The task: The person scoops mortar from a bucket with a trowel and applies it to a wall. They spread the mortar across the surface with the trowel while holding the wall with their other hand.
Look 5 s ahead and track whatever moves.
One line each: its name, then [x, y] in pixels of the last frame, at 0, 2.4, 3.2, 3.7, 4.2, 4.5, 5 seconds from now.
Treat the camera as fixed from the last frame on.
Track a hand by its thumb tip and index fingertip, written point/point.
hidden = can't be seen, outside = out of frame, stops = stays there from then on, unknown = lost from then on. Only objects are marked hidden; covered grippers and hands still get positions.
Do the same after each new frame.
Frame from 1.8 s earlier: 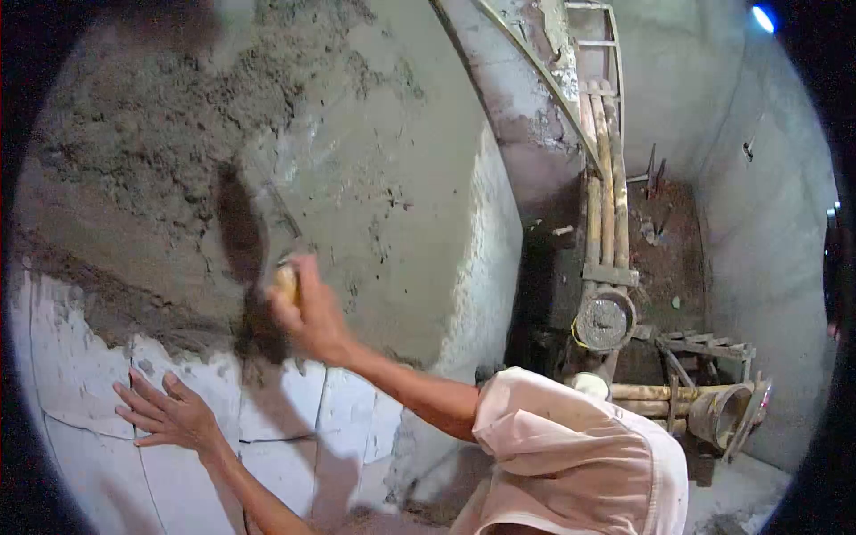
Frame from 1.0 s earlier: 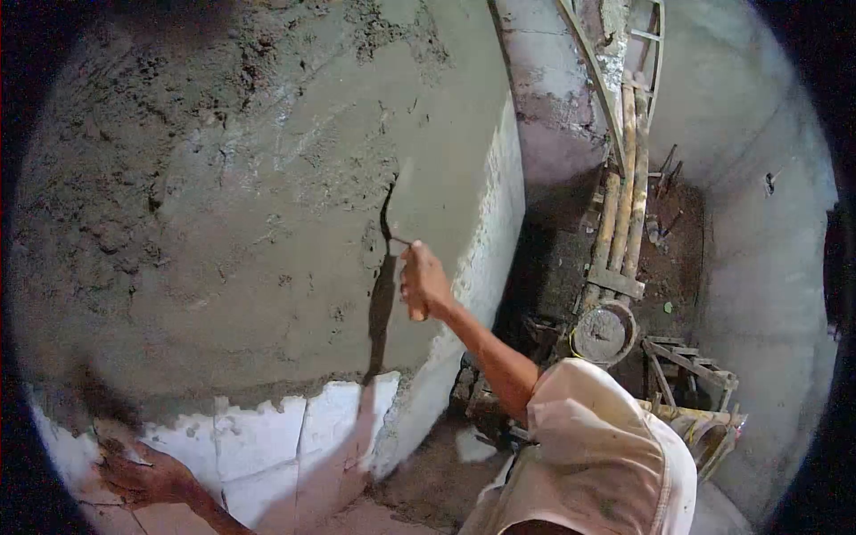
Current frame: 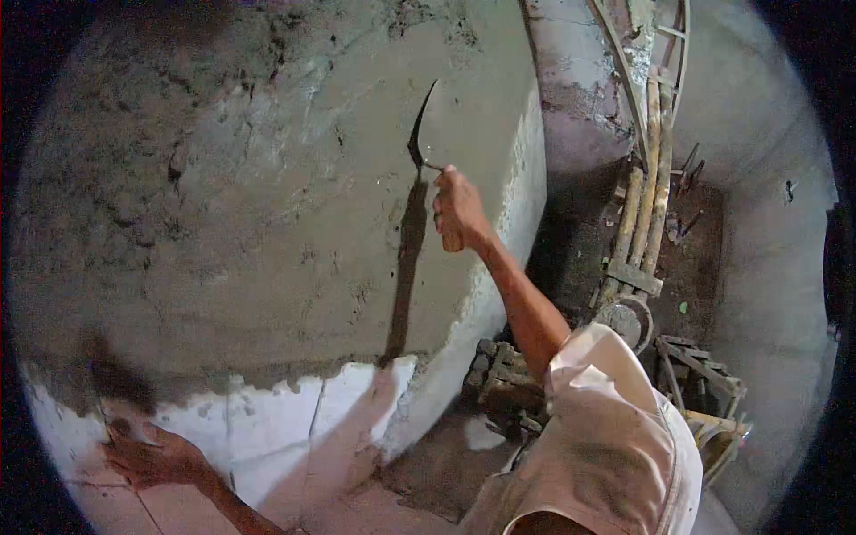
metal trowel with wooden handle: [431, 147] hidden [630, 346] [652, 255] [656, 59] [427, 3] [432, 25]

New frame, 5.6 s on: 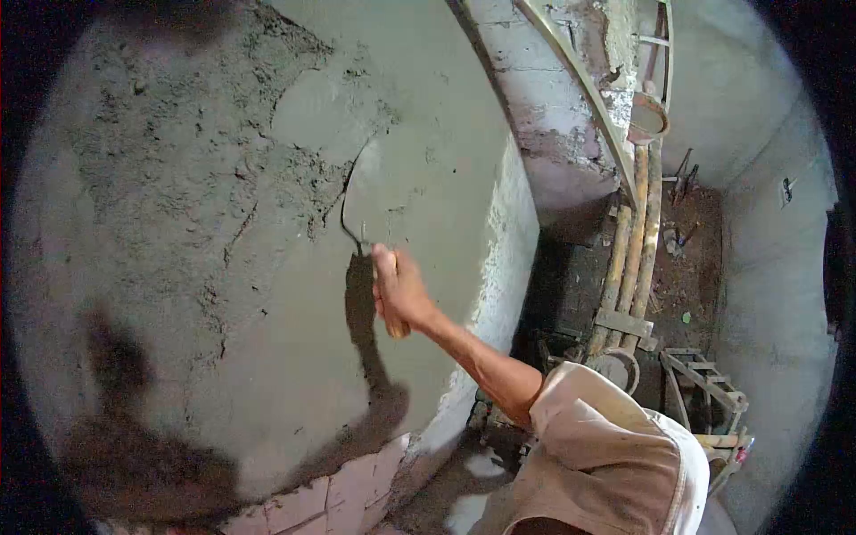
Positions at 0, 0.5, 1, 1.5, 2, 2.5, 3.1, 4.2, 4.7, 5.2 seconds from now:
metal trowel with wooden handle: [364, 221] [396, 202] [360, 282] [397, 199] [345, 304] [411, 169] [366, 446] hidden hidden hidden
left hand: [165, 528]/outside [163, 514]/[150, 523] [170, 527]/outside [173, 527]/outside [173, 529]/outside [175, 534]/outside outside unknown
right hand: [380, 249]/[382, 267] [423, 238]/[436, 244] [374, 309]/[374, 323] [409, 206]/[397, 229] [398, 318]/[408, 301] [421, 189]/[427, 201] [402, 466]/[414, 451] unknown

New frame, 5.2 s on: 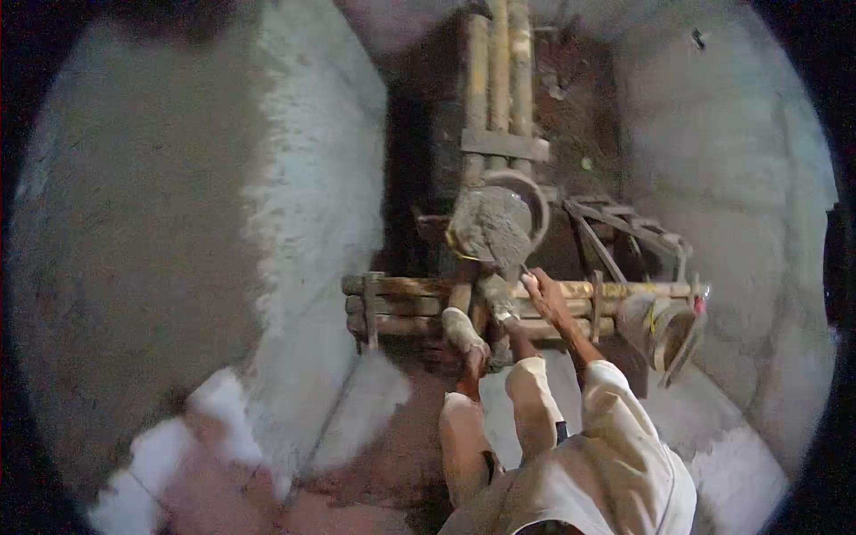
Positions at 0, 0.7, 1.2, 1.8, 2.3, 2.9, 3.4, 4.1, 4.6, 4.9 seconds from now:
metal trowel with wooden handle: hidden outside [137, 482] [147, 503] [164, 408] hidden [164, 465] hidden hidden [72, 447]

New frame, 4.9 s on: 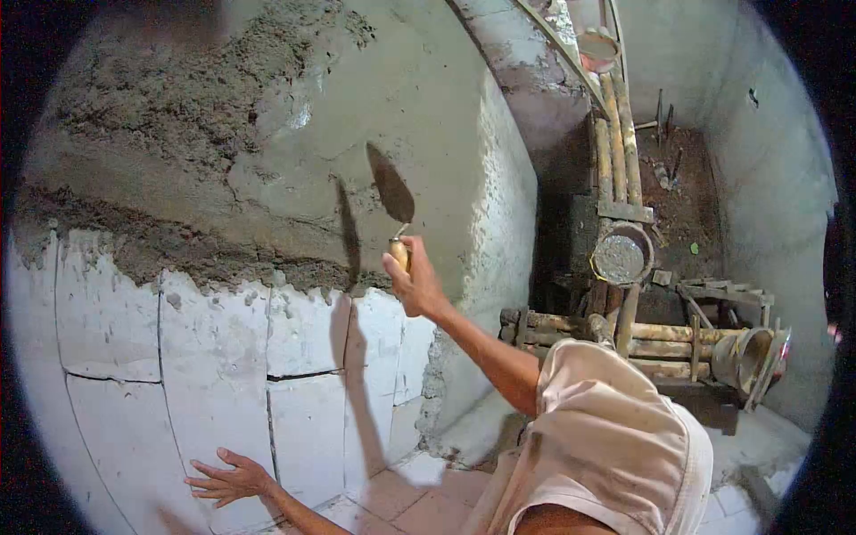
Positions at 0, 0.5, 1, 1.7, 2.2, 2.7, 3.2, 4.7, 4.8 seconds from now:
metal trowel with wooden handle: [399, 207] [423, 222] [410, 201] [409, 252] [304, 267] [428, 173] [348, 244] [397, 241] [394, 260]
left hand: [216, 446]/[189, 458] [179, 305]/[141, 311] [187, 309]/[150, 310] [194, 294]/[152, 297] [197, 291]/[152, 293] stops
right hand: [394, 253]/[404, 238] [447, 240]/[453, 229] [419, 209]/[421, 223] [427, 257]/[422, 272] [339, 283]/[352, 282] [429, 191]/[435, 200] [380, 259]/[392, 262] [425, 258]/[435, 252] [423, 272]/[435, 269]

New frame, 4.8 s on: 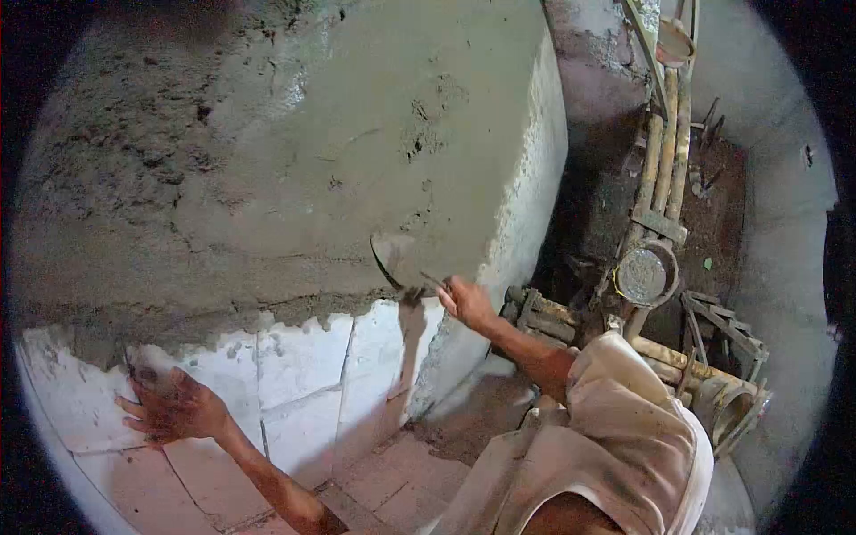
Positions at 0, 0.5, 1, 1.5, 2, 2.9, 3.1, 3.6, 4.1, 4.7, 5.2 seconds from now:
metal trowel with wooden handle: [408, 267] [405, 342] [336, 325] [452, 258] [384, 242] [430, 176] [448, 162] [329, 294] [421, 197] [604, 324] [710, 364]
left hand: [173, 363]/[128, 372] [171, 367]/[128, 374] [180, 383]/[134, 390] [173, 367]/[129, 373] [177, 376]/[132, 379] [174, 370]/[129, 375] [174, 371]/[128, 375] [175, 365]/[129, 372] [173, 364]/[126, 374] [171, 386]/[130, 397] [295, 376]/[237, 392]
right hand: [441, 289]/[454, 284] [432, 357]/[439, 365] [362, 364]/[369, 373] [448, 275]/[450, 280] [420, 275]/[428, 279] [439, 208]/[448, 213] [456, 183]/[459, 196] [373, 316]/[388, 311] [425, 216]/[420, 228] [608, 353]/[613, 348] [695, 390]/[703, 385]

